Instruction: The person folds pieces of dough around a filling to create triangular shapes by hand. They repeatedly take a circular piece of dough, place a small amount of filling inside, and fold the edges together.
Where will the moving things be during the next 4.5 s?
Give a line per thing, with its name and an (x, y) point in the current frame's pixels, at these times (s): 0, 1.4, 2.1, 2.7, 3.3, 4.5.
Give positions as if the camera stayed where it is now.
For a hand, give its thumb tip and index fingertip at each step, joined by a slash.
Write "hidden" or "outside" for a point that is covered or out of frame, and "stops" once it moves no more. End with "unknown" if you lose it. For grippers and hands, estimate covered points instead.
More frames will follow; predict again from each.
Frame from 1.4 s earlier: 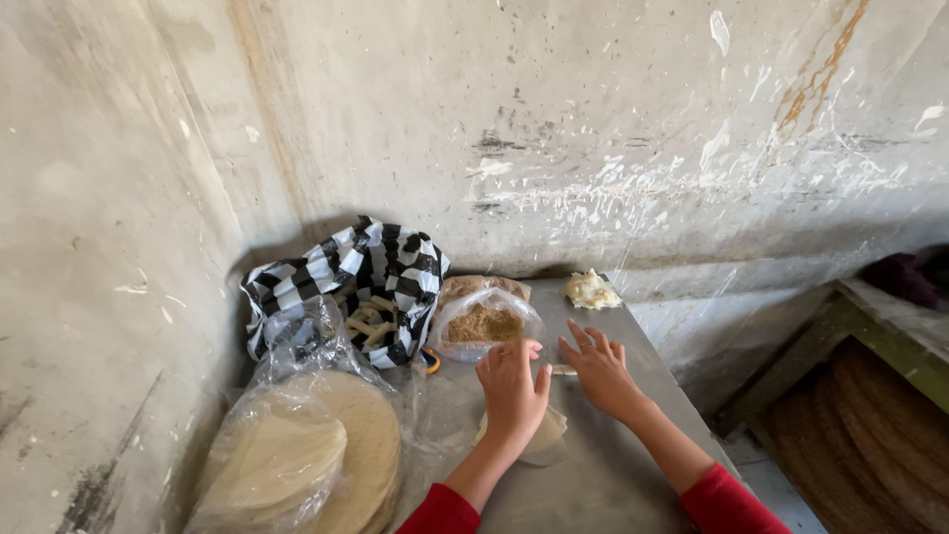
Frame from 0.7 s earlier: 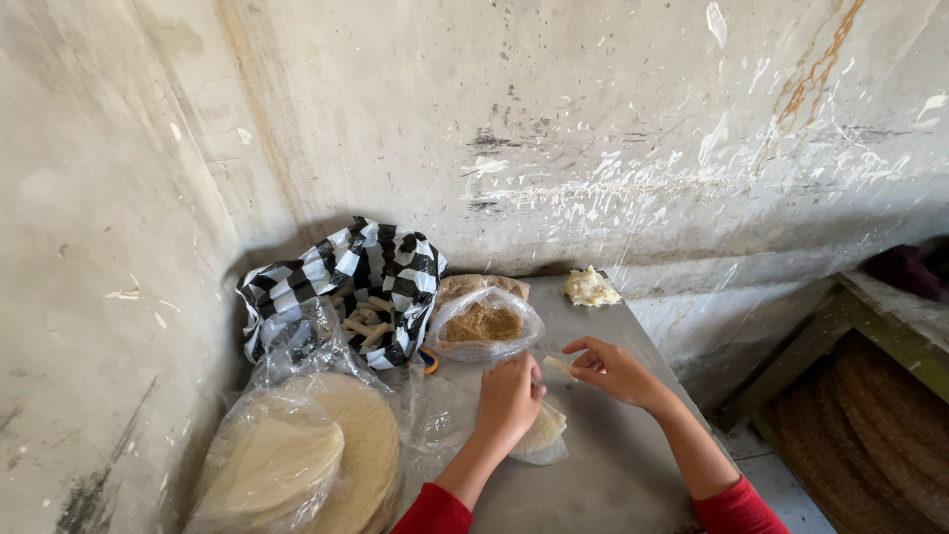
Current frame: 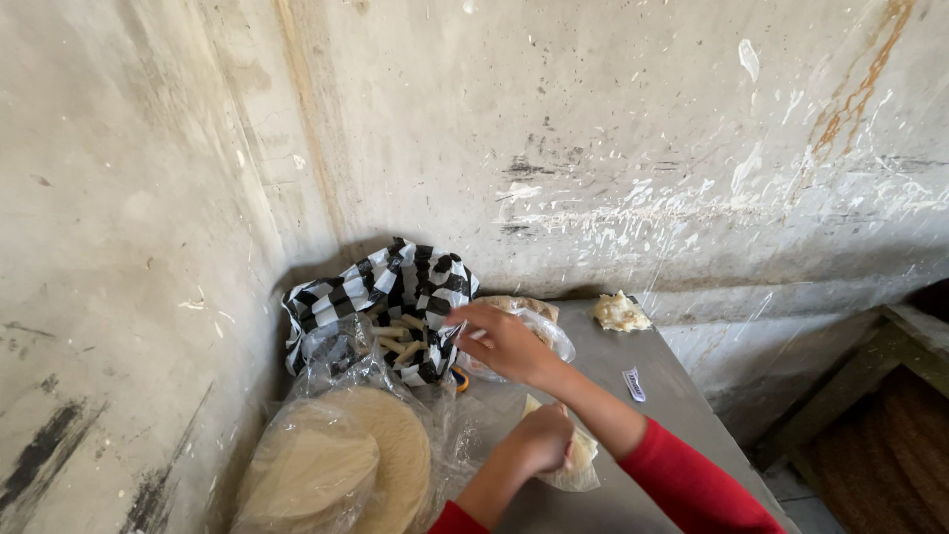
triangular dough wrapper: (580, 444) (599, 411) stops
left hand: (563, 455)/(555, 450) (584, 398)/(574, 397) (580, 396)/(575, 384) (577, 395)/(568, 375) stops
right hand: (457, 342)/(446, 322) (669, 345)/(644, 319) (666, 350)/(638, 329) (621, 382)/(588, 371) (624, 400)/(587, 370) (615, 388)/(581, 377)

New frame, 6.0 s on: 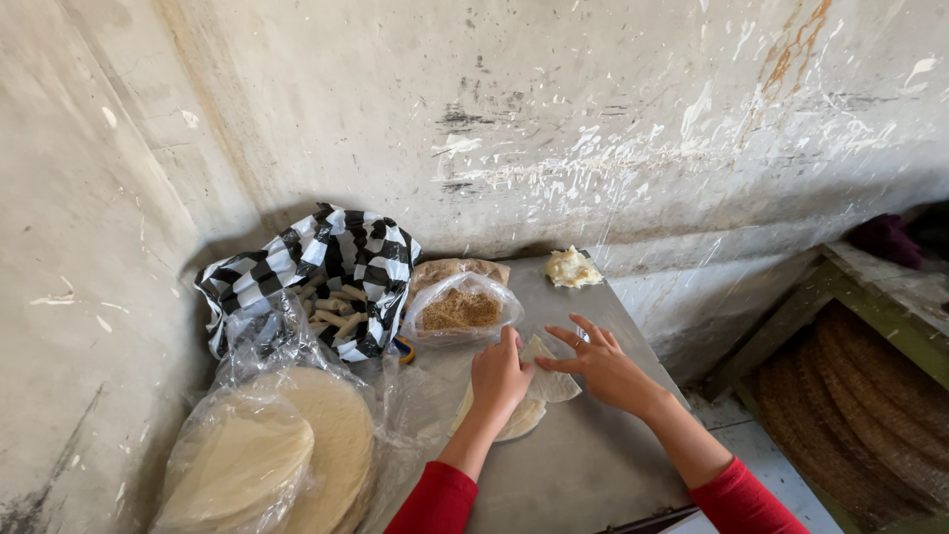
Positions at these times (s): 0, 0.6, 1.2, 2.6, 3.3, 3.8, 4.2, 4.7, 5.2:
small white plastic scoop: (581, 335) (581, 335) (581, 335) (469, 315) (460, 317) (463, 311) (477, 304) (562, 372) (573, 355)
left hand: (527, 364)/(515, 344) (527, 364)/(518, 346) (526, 362)/(517, 345) (527, 362)/(526, 358) (528, 365)/(527, 360) (526, 365)/(526, 363) (527, 364)/(528, 361) (524, 360)/(519, 345) (515, 355)/(515, 349)
right hand: (598, 372)/(537, 363) (606, 360)/(557, 357) (575, 406)/(557, 399) (484, 313)/(471, 290) (465, 317)/(460, 291) (472, 317)/(460, 284) (485, 311)/(478, 285) (572, 369)/(559, 341) (561, 379)/(510, 366)

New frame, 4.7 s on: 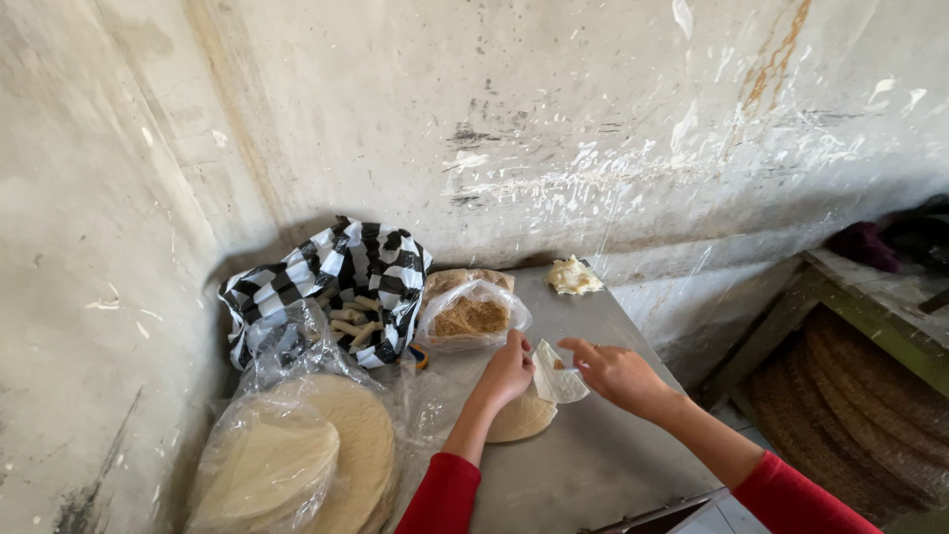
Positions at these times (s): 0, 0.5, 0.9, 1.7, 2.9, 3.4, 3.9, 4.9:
triangular dough wrapper: (558, 377) (545, 369) (558, 379) (557, 371) (550, 368) (549, 358) (545, 360) (542, 350)
small white plastic scoop: (569, 371) (580, 356) (588, 344) (599, 345) stops
left hand: (532, 363)/(526, 348) (522, 359)/(521, 353) (534, 372)/(526, 357) (542, 378)/(535, 371) (542, 371)/(537, 367) (547, 378)/(535, 373) (541, 366)/(539, 364) (540, 362)/(532, 359)
right hand: (578, 368)/(565, 342) (568, 378)/(520, 365) (611, 347)/(588, 325) (574, 383)/(584, 372) (552, 406)/(543, 350) (557, 364)/(553, 330) (553, 380)/(544, 337) (549, 360)/(549, 333)

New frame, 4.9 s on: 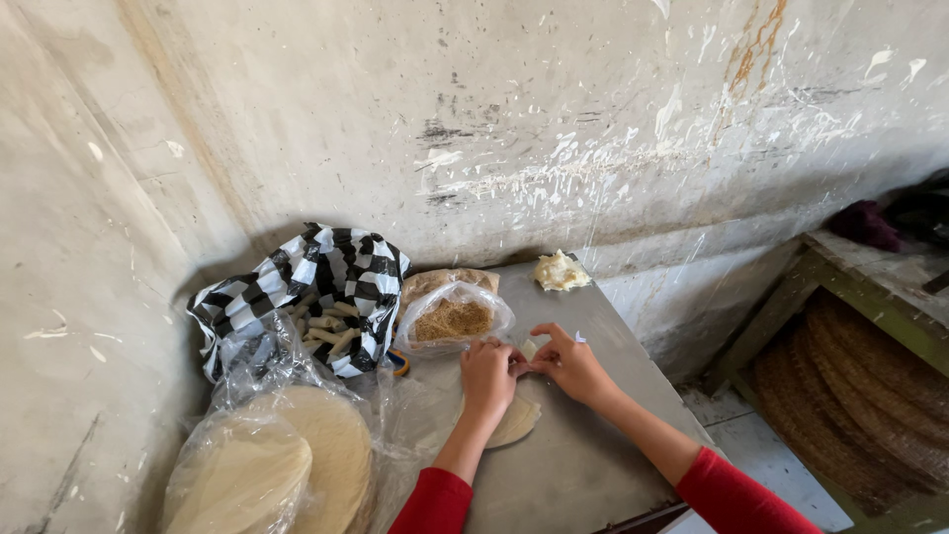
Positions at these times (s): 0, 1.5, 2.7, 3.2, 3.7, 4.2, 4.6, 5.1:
triangular dough wrapper: hidden hidden hidden (494, 416) (541, 351) (545, 365) stops
left hand: (527, 364)/(518, 361) (515, 336)/(515, 328) (518, 339)/(513, 338) (502, 316)/(501, 318) (490, 318)/(492, 325) (539, 352)/(505, 346) (524, 362)/(510, 360) (511, 364)/(502, 342)
right hand: (536, 363)/(536, 334) (533, 336)/(524, 319) (389, 315)/(379, 296) (494, 422)/(490, 418) (543, 320)/(535, 319) (554, 305)/(550, 303) (580, 281)/(559, 263) (581, 290)/(553, 266)

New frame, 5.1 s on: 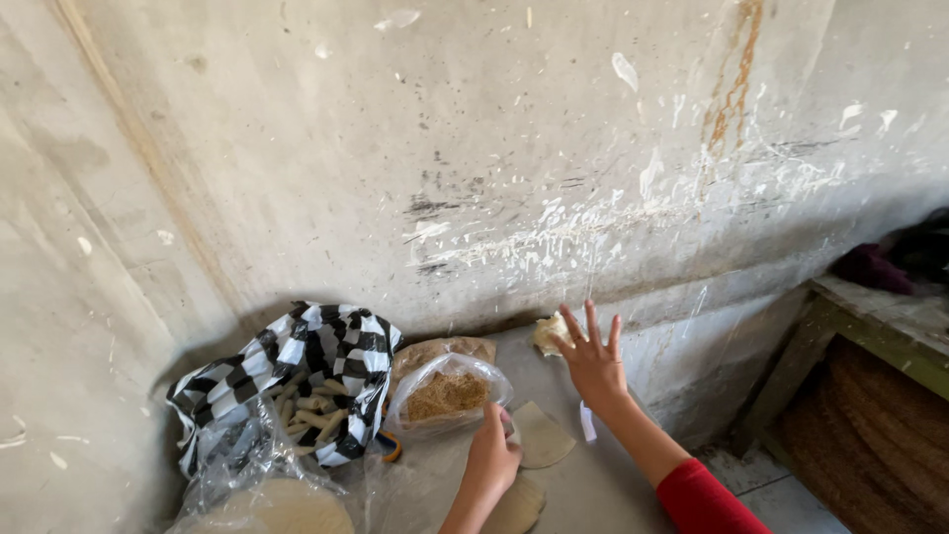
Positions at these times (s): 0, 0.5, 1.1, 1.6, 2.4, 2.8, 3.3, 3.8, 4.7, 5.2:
left hand: (515, 440)/(504, 416) (531, 446)/(512, 424) (534, 448)/(508, 421) (529, 445)/(508, 428) (531, 448)/(515, 429) stops
right hand: (582, 357)/(553, 333) (575, 389)/(539, 393) (563, 412)/(533, 410) (569, 421)/(538, 409) (569, 413)/(530, 406) (574, 428)/(535, 405) (568, 412)/(530, 399) (577, 429)/(537, 423) (570, 445)/(547, 419) (592, 415)/(594, 384)

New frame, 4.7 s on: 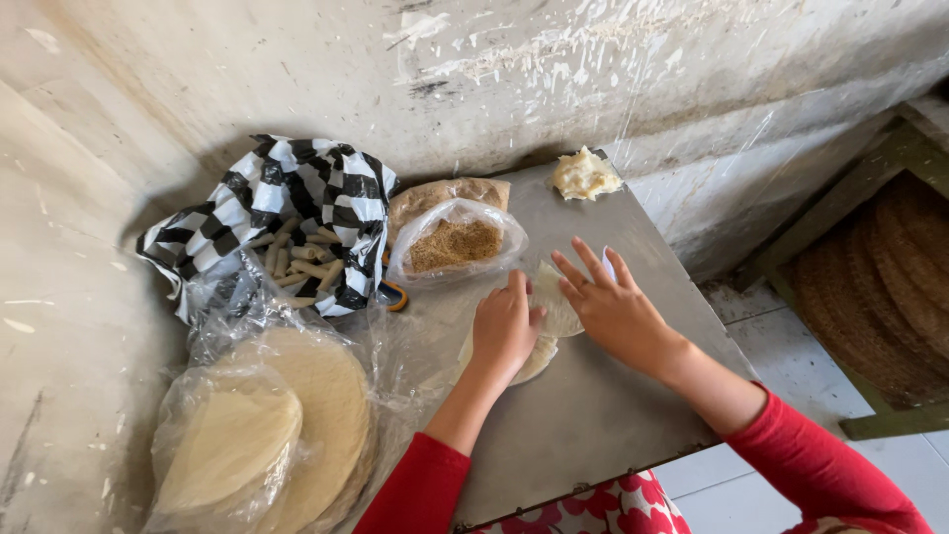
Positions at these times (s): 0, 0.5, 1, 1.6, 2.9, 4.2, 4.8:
small white plastic scoop: (608, 266) (608, 266) (513, 242) (473, 247) (574, 283) (607, 263) (584, 284)
left hand: (543, 311)/(527, 289) (541, 310)/(528, 291) (549, 307)/(533, 292) (551, 314)/(537, 300) (537, 313)/(519, 278) (551, 312)/(535, 283) (555, 345)/(544, 313)
right hand: (588, 306)/(565, 278) (620, 276)/(626, 240) (539, 244)/(530, 233) (496, 244)/(496, 242) (593, 289)/(594, 281) (621, 284)/(606, 267) (586, 309)/(601, 296)

